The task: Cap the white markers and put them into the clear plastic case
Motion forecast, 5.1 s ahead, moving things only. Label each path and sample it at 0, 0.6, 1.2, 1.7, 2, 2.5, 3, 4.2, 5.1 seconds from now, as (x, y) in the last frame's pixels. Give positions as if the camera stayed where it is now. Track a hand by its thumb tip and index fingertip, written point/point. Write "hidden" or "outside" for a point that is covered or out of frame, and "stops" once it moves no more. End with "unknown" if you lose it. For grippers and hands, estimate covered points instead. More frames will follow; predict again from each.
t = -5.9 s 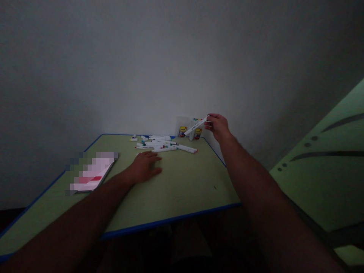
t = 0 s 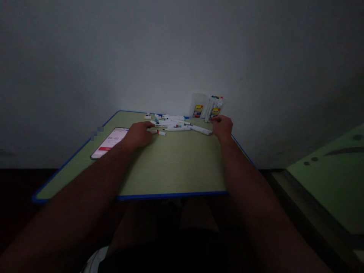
white marker with light blue ends: (178, 129) (178, 129) (178, 129) (178, 129) (177, 130) (179, 132) (186, 132) stops
left hand: (150, 134)/(154, 126) (152, 134)/(155, 128) (150, 135)/(156, 128) (149, 136)/(155, 128) (149, 136)/(154, 129) (149, 136)/(154, 129) (151, 135)/(156, 130) (156, 131)/(155, 125) (161, 122)/(159, 120)
right hand: (215, 121)/(211, 119) (213, 121)/(210, 120) (193, 130)/(189, 126) (186, 133)/(180, 126) (187, 133)/(181, 128) (188, 135)/(183, 129) (187, 132)/(186, 132) stops

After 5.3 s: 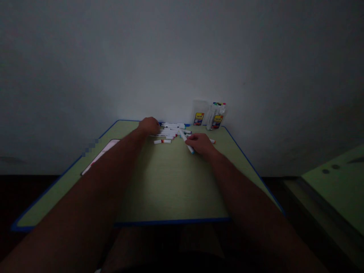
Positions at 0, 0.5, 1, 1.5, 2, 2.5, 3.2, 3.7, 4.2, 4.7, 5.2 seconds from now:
white marker cap with light blue tip: hidden (152, 125) (160, 148) (161, 149) (160, 149) (161, 151) (160, 149) stops
left hand: (160, 130)/(158, 128) (160, 133)/(160, 126) (162, 145)/(160, 141) (163, 146)/(161, 143) (161, 147)/(163, 143) (161, 149)/(160, 143) (160, 149)/(159, 142) stops

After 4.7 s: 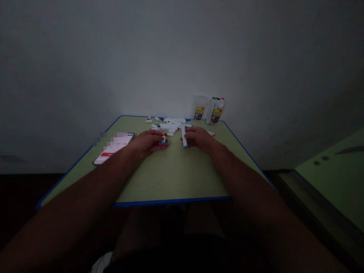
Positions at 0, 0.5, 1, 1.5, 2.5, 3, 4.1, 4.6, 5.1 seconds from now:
white marker with light blue ends: (184, 136) (187, 134) (186, 133) (180, 135) (179, 138) (175, 140) (175, 136) (176, 136) (177, 132)
left hand: (164, 140)/(163, 135) (163, 139)/(162, 133) (160, 137)/(160, 133) (159, 135)/(159, 133) (163, 138)/(162, 136) (165, 139)/(164, 137) (161, 137)/(160, 136) (163, 137)/(160, 136) (169, 136)/(166, 128)

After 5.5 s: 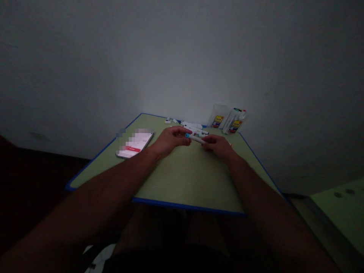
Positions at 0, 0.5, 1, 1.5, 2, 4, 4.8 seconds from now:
left hand: (191, 143)/(190, 133) (190, 144)/(191, 135) (185, 140)/(182, 133) (187, 142)/(184, 133) (186, 141)/(184, 133) (188, 140)/(187, 135) (184, 142)/(183, 140)

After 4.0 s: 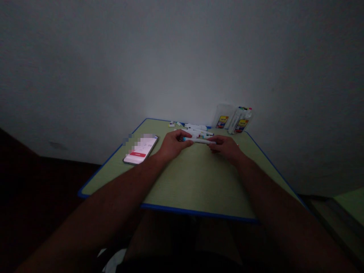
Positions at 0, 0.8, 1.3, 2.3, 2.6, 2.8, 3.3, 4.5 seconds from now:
white marker with light blue ends: (198, 141) (196, 143) (196, 143) (197, 143) (200, 143) (198, 143) (198, 141) (213, 136)
left hand: (192, 143)/(191, 138) (188, 145)/(187, 143) (189, 145)/(186, 145) (188, 145)/(186, 145) (188, 144)/(189, 142) (191, 146)/(191, 140) (190, 143)/(191, 138) (187, 151)/(188, 146)
right hand: (208, 146)/(206, 141) (209, 145)/(206, 142) (209, 145)/(206, 143) (209, 144)/(206, 143) (210, 144)/(207, 142) (210, 146)/(207, 143) (209, 145)/(207, 143) (225, 129)/(225, 125)

